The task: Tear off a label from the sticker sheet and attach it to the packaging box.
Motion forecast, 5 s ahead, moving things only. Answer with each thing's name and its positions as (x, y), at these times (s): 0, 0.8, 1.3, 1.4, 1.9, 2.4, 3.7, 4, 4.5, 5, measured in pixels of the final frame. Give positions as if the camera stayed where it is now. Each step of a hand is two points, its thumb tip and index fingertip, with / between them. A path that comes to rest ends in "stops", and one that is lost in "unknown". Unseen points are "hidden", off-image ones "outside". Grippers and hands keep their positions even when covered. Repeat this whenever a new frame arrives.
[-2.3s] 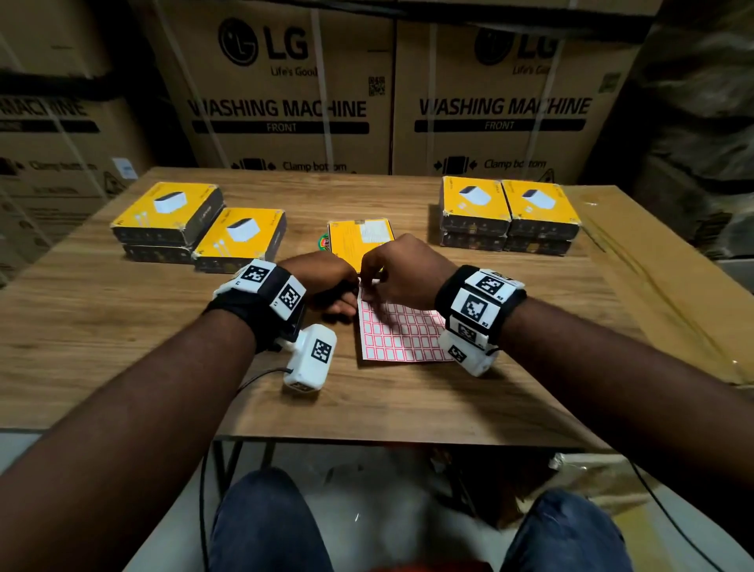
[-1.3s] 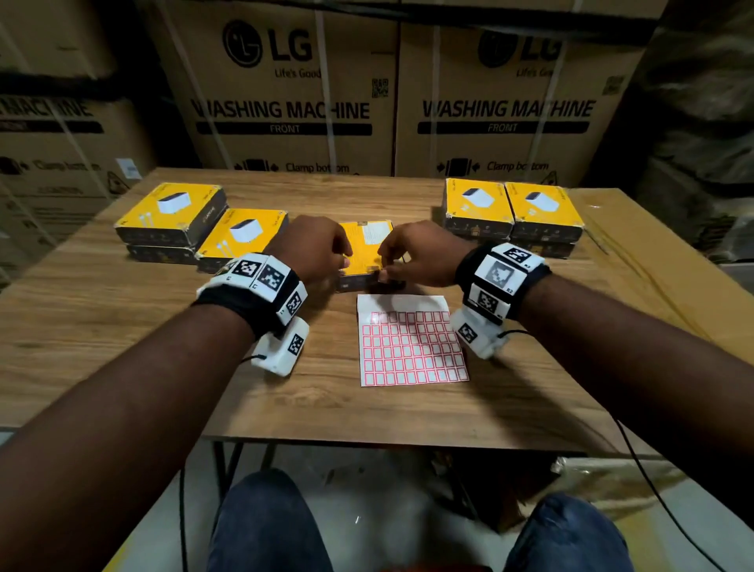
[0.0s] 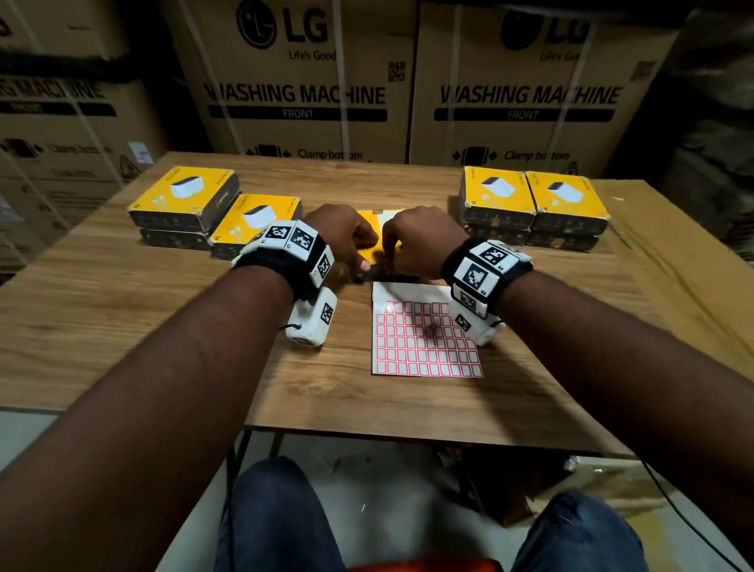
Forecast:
left hand: (366, 266)/(372, 236) (364, 266)/(364, 245) (365, 265)/(372, 238) (365, 266)/(372, 238) (366, 265)/(373, 238) (366, 265)/(373, 239) (396, 258)/(377, 242) (379, 256)/(376, 243) (364, 250)/(356, 228) (374, 238)/(377, 237)
right hand: (377, 260)/(388, 253) (382, 259)/(397, 243) (385, 259)/(397, 243) (385, 256)/(393, 244) (375, 261)/(390, 247) (384, 273)/(389, 244) (398, 279)/(395, 238) (380, 266)/(395, 243) (416, 267)/(417, 231) (388, 270)/(406, 223)

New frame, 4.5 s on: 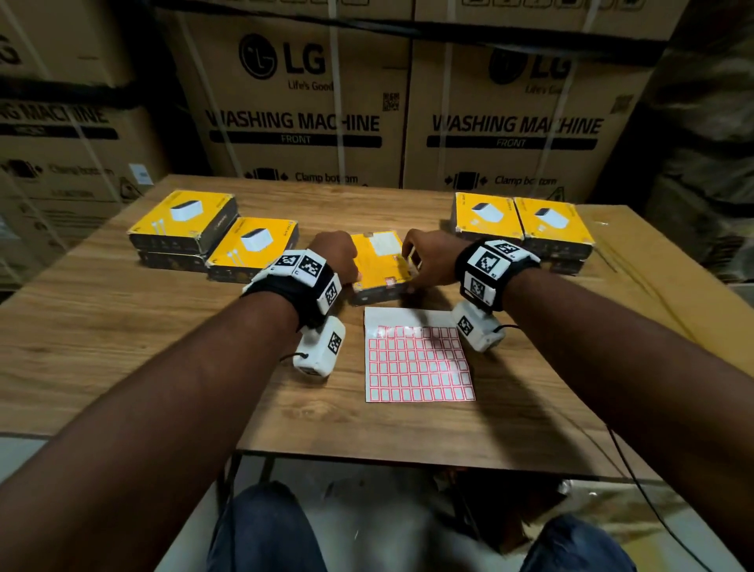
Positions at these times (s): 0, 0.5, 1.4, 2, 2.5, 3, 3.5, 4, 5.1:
small red-bordered label: (390, 282) hidden hidden (380, 237) stops
small red-bordered label: hidden hidden hidden hidden hidden hidden hidden (376, 319) (378, 282)
left hand: (358, 273)/(351, 251) (368, 261)/(371, 260) (347, 282)/(365, 252) (365, 286)/(361, 274) (380, 308)/(350, 308) (372, 317)/(360, 337) (364, 320)/(361, 325) (367, 321)/(358, 337) (363, 299)/(374, 266)
right hand: (409, 290)/(409, 254) (382, 292)/(399, 247) (383, 290)/(392, 252) (409, 296)/(383, 269) (397, 326)/(396, 314) (390, 340)/(380, 331) (385, 332)/(379, 324) (391, 323)/(386, 323) (391, 287)/(389, 281)

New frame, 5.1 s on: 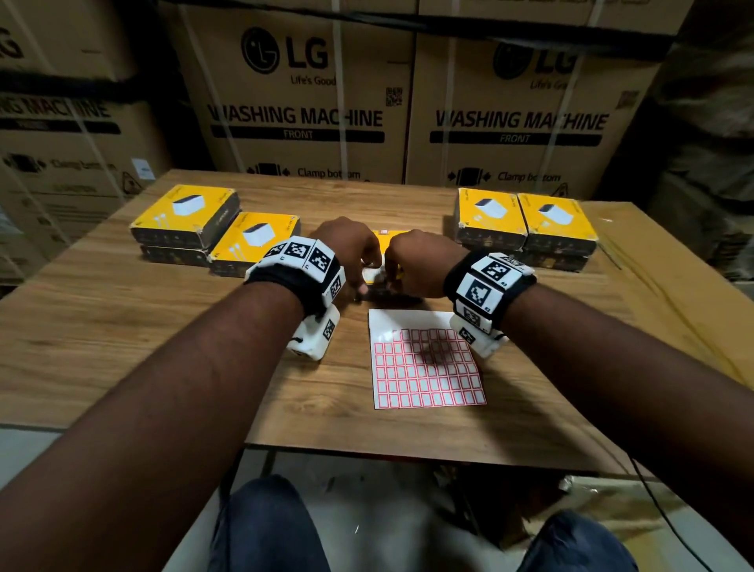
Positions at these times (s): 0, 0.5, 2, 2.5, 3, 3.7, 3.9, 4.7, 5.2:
small red-bordered label: (381, 277) hidden hidden hidden hidden (396, 281) (391, 282) stops
left hand: (365, 294)/(376, 262) (363, 291)/(373, 260) (365, 293)/(375, 262) (367, 291)/(374, 263) (390, 290)/(376, 266) (399, 280)/(372, 263) (398, 281)/(373, 262) (372, 259)/(376, 263) (361, 265)/(376, 265)
right hand: (393, 282)/(391, 276) (392, 273)/(388, 264) (386, 280)/(391, 273) (387, 287)/(392, 276) (405, 292)/(402, 276) (400, 294)/(403, 272) (402, 292)/(403, 272) (394, 278)/(404, 264) (391, 274)/(403, 264)

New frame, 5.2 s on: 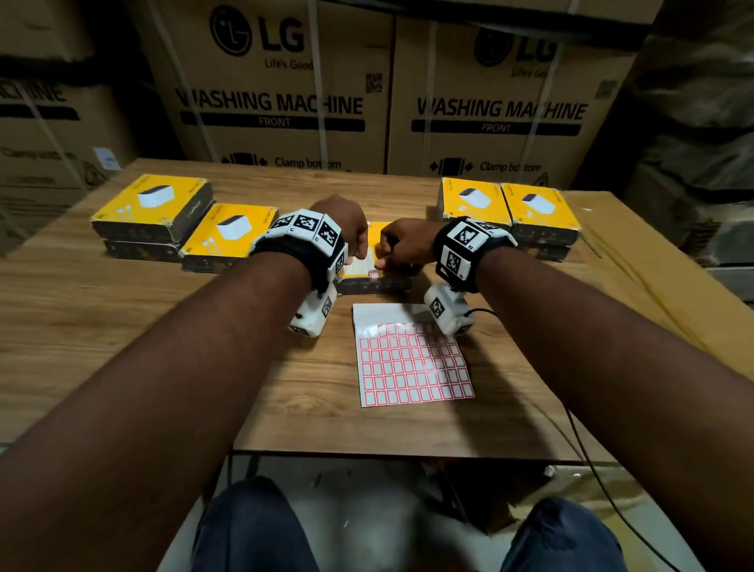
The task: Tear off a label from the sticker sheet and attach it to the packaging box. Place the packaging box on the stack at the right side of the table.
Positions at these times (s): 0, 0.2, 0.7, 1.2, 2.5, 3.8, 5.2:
yellow packaging box: (375, 256) (375, 255) (374, 254) (376, 254) (381, 245) (472, 274) (550, 272)
small red-bordered label: (373, 275) (371, 277) hidden hidden (387, 249) hidden hidden
left hand: (344, 258)/(359, 257) (372, 280)/(359, 257) (338, 285)/(365, 255) (382, 273)/(358, 255) (341, 284)/(347, 237) (463, 277)/(466, 266) (543, 310)/(522, 278)
right hand: (375, 266)/(388, 256) (388, 258)/(391, 251) (371, 280)/(387, 263) (380, 296)/(385, 253) (411, 282)/(404, 232) (470, 254)/(487, 274) (559, 313)/(570, 277)

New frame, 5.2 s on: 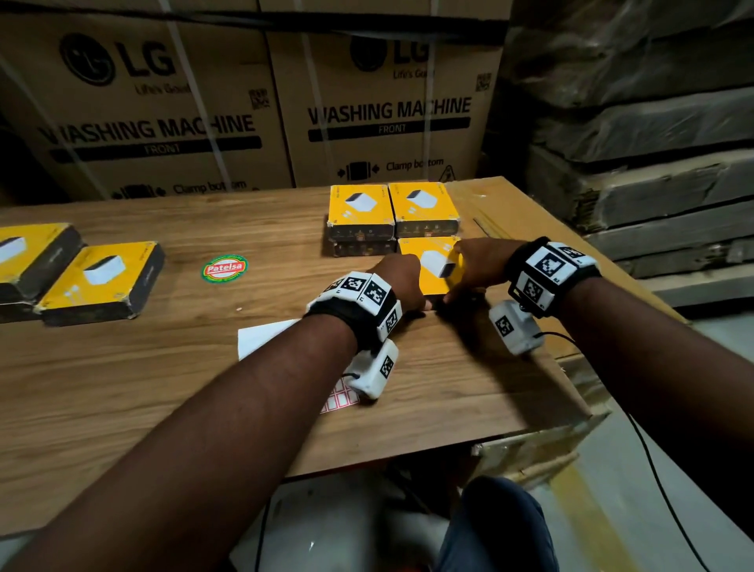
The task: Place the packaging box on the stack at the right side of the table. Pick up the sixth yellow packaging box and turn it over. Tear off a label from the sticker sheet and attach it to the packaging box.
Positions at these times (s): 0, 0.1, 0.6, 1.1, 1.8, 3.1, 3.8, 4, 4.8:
yellow packaging box: (102, 281) (102, 281) (102, 281) (100, 281) (143, 248) (250, 278) stops
red and white sticker sheet: (295, 360) (295, 360) (295, 360) (295, 360) (295, 360) (295, 360) (307, 374) (307, 375) (305, 369)
left hand: (430, 303)/(410, 274) (426, 303)/(409, 274) (240, 290)/(218, 252) (80, 341)/(38, 300) (106, 249)/(78, 224) (243, 298)/(233, 299) (252, 350)/(233, 343) (253, 351)/(236, 338) (255, 349)/(239, 328)
right hand: (443, 303)/(454, 266) (440, 304)/(452, 262) (257, 273)/(279, 232) (106, 332)/(123, 279) (152, 241)/(166, 211) (267, 304)/(277, 298) (259, 350)/(264, 342) (257, 345)/(265, 338) (270, 331)/(266, 334)

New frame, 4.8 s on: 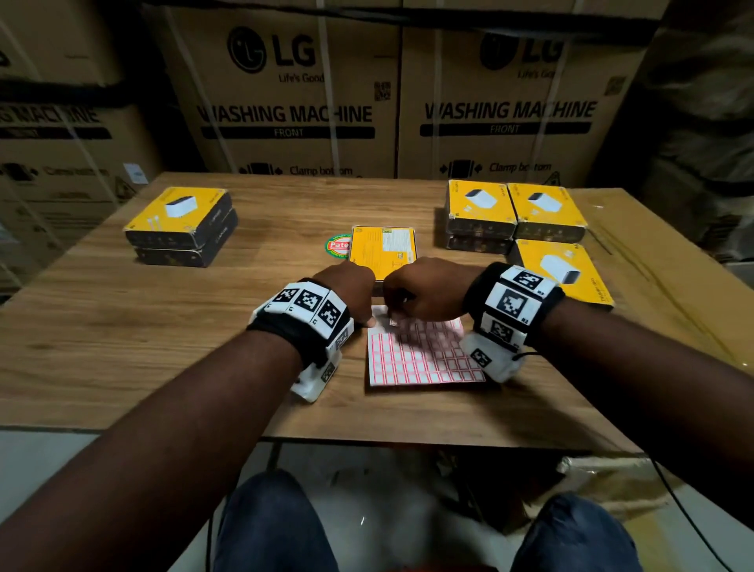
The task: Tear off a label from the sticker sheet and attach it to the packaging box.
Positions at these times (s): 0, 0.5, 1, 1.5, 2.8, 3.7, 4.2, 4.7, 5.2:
small red-bordered label: (382, 311) hidden hidden hidden hidden (390, 267) (392, 266) (394, 265) hidden
left hand: (375, 322)/(361, 301) (364, 283)/(366, 258) (367, 288)/(374, 248) (361, 276)/(371, 239) (364, 287)/(371, 244) (384, 273)/(369, 249) (359, 285)/(370, 247) (387, 264)/(370, 244) (362, 260)/(368, 247)
right hand: (399, 307)/(393, 309) (390, 277)/(392, 270) (379, 272)/(377, 260) (385, 259)/(382, 258) (373, 260)/(384, 245) (394, 279)/(397, 248) (383, 275)/(392, 244) (396, 278)/(400, 246) (376, 263)/(396, 242)

